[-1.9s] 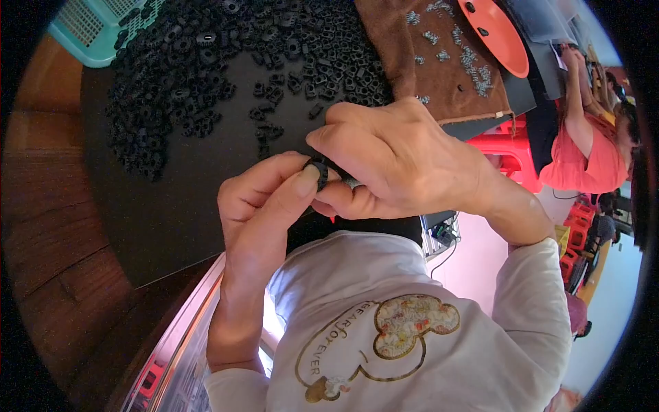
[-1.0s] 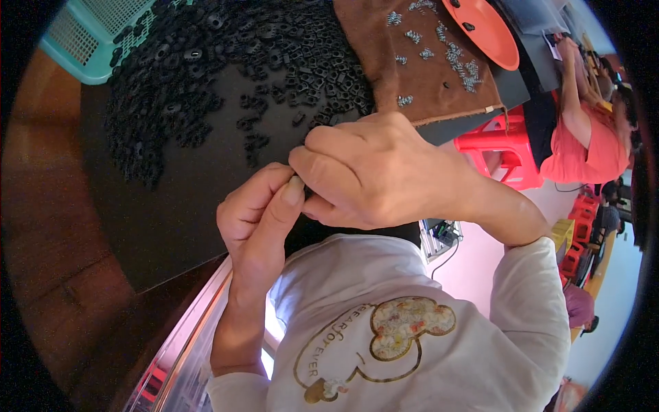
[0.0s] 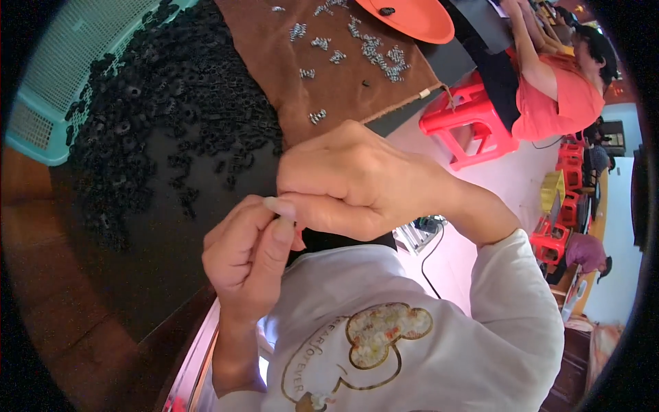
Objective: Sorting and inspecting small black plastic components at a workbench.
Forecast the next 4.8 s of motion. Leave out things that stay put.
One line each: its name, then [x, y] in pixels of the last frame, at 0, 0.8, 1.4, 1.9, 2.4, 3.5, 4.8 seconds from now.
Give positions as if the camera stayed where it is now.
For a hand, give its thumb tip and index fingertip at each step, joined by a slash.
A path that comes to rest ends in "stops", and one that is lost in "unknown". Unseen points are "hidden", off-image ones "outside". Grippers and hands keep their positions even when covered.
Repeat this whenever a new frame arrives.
black oval plastic cord lock: [290, 131] outside stops
black oval plastic cord lock: hidden hidden hidden hidden hidden [224, 253] [225, 232]
left hand: [286, 219]/[292, 210] [256, 218]/[269, 223] [268, 211]/[268, 213] [268, 214]/[272, 216] [266, 213]/[270, 215] [196, 255]/[226, 235] [222, 241]/[232, 228]
right hand: [288, 206]/[324, 197] [342, 16]/[343, 21] [175, 116]/[160, 110] [197, 128]/[189, 123] [157, 151]/[149, 149] [246, 257]/[206, 230] [229, 166]/[211, 157]

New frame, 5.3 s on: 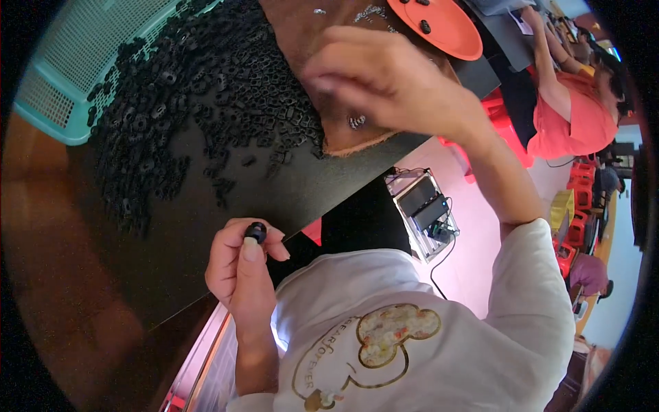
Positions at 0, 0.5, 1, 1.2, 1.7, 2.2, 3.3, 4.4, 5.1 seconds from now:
black oval plastic cord lock: [255, 233] [259, 233] [258, 229] [258, 229] [258, 229] [257, 230] [251, 231] [233, 229] [243, 229]
left hand: [251, 240]/[263, 230] [253, 242]/[265, 230] [250, 239]/[261, 221] [252, 239]/[262, 227] [253, 238]/[263, 226] [249, 239]/[262, 227] [244, 238]/[257, 226] [219, 237]/[234, 215] [229, 238]/[248, 223]
right hand: [334, 94]/[324, 81] [378, 83]/[370, 73] [390, 62]/[390, 50] [381, 41]/[376, 33] [362, 40]/[363, 32] [414, 60]/[408, 47] [368, 33]/[356, 23] [229, 222]/[232, 216] [227, 150]/[219, 143]

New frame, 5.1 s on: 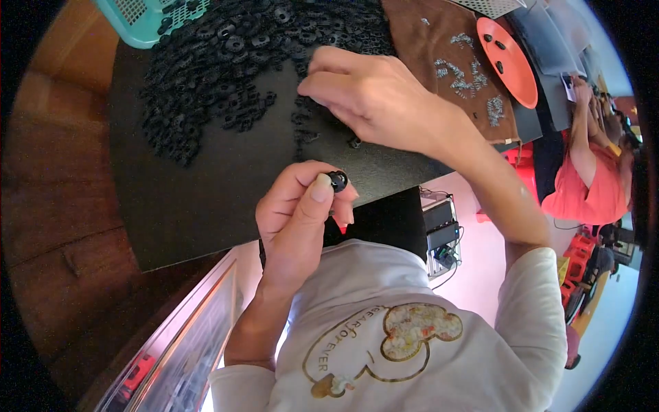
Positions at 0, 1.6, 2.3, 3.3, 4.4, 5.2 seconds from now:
black oval plastic cord lock: [336, 181] [327, 171] [340, 175] [355, 181] [372, 184] [486, 93]
small black plastic plunger: hidden hidden [356, 170] [355, 180] [369, 176] hidden
small metal spring: [339, 180] [324, 171] hidden hidden hidden hidden
left hand: [320, 185]/[340, 178] [304, 176]/[326, 171] [314, 180]/[331, 171] [331, 185]/[341, 177] [362, 195]/[368, 210] [349, 194]/[362, 183]
right hand: [333, 103]/[327, 93] [350, 129]/[349, 129] [366, 168]/[365, 169] [365, 184]/[370, 186] [378, 200]/[383, 184] [363, 206]/[382, 190]

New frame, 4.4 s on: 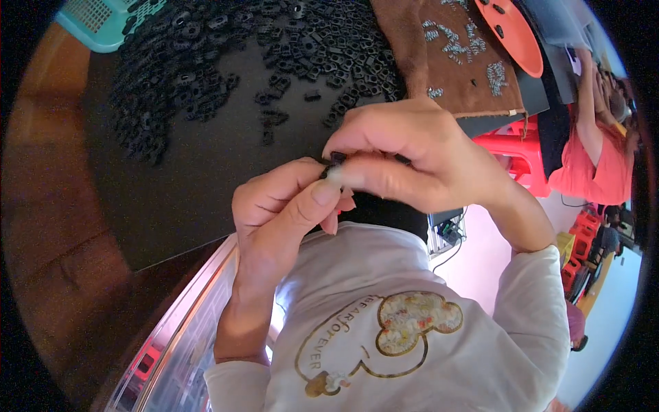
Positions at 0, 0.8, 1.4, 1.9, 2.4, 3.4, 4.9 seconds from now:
black oval plastic cord lock: [331, 170] [472, 54] [514, 23] [503, 30] [507, 21] stops
left hand: [329, 181]/[341, 196] [314, 180]/[332, 165] [319, 175]/[345, 186] [328, 185]/[346, 195] [348, 192]/[350, 194] [345, 190]/[353, 194] [341, 186]/[349, 191]
right hand: [347, 187]/[353, 166] [335, 192]/[355, 173] [513, 36]/[518, 20] [515, 38]/[506, 26] [336, 107]/[337, 94] [271, 71]/[268, 61] [262, 73]/[256, 58]

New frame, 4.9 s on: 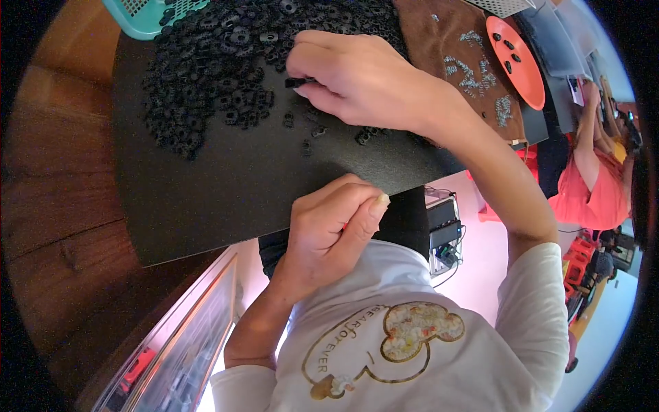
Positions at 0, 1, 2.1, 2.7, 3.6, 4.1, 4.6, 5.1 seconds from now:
black oval plastic cord lock: [295, 82] [374, 202] [388, 206] [381, 209] [371, 196] [356, 190] [362, 187] [368, 188]
small black plastic plunger: hidden hidden hidden hidden hidden hidden [383, 166] [384, 185]
small metal spring: hidden hidden [414, 197] [389, 206] [375, 194] hidden hidden hidden
left hand: [377, 201]/[381, 206] [370, 198]/[376, 205] [377, 198]/[388, 209] [366, 201]/[381, 211] [354, 195]/[373, 198] [335, 186]/[358, 194] [342, 181]/[367, 192] [348, 179]/[371, 192]
right hand: [312, 91]/[308, 76] [479, 156]/[479, 146] [437, 192]/[428, 196] [406, 215]/[398, 187] [371, 135]/[368, 124] [371, 147]/[375, 138] [399, 168]/[396, 160] [397, 184]/[397, 184]

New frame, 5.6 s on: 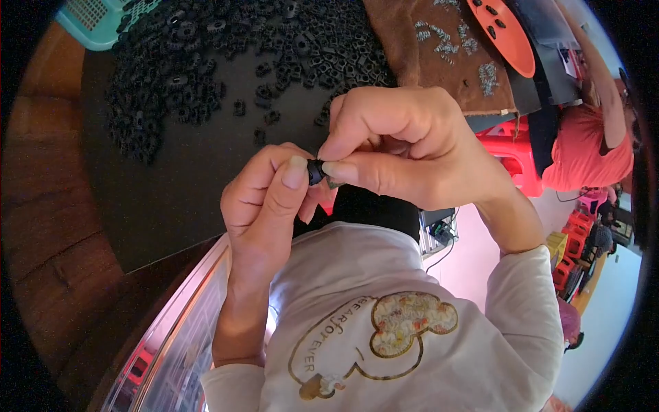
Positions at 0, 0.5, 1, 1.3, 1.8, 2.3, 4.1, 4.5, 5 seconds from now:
black oval plastic cord lock: [314, 172] [319, 175] [323, 162] [331, 157] [330, 164] [329, 171] [501, 11] stops
left hand: [290, 161]/[315, 176] [298, 162]/[315, 181] [315, 167]/[331, 176] [318, 168]/[333, 174] [321, 168]/[337, 169] [315, 170]/[334, 172] [326, 176]/[341, 183] [332, 180]/[344, 187] [342, 183]/[346, 181]
right hand: [341, 170]/[343, 174] [340, 177]/[344, 177] [340, 157]/[346, 158] [340, 195]/[358, 154] [340, 184]/[349, 158] [342, 184]/[340, 147] [471, 31]/[464, 32] [353, 123]/[368, 98] [322, 45]/[334, 33]

